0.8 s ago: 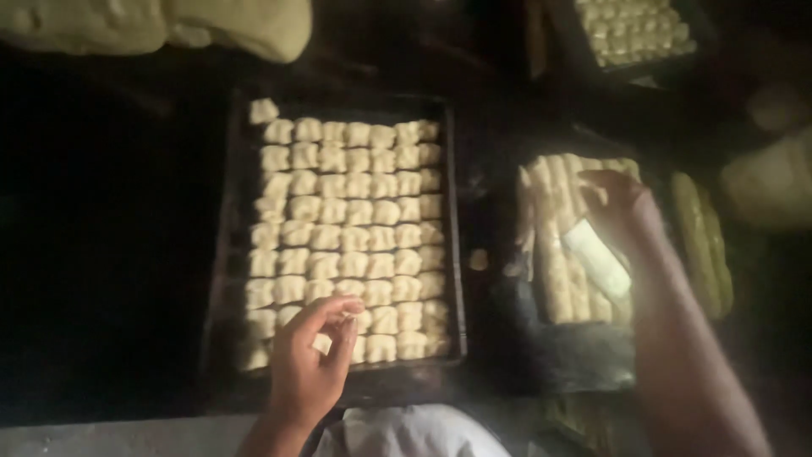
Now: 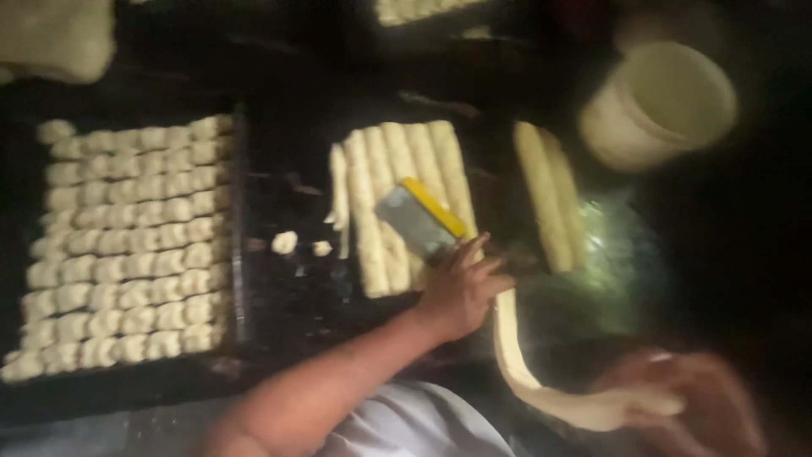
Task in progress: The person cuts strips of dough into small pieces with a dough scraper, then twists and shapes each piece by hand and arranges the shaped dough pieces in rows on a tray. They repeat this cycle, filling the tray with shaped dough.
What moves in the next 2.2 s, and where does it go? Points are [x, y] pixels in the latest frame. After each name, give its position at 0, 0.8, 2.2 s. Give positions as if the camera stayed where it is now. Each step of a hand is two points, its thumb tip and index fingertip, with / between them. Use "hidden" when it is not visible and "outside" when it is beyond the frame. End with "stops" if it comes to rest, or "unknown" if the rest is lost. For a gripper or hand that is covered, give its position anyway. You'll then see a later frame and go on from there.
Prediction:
long dough strip: [527, 387] [545, 326] [510, 344]
left hand: [492, 290]/[512, 274] [472, 353]/[474, 340] [411, 356]/[405, 352]
right hand: [590, 354]/[599, 323] [584, 334]/[595, 299] [431, 394]/[438, 357]

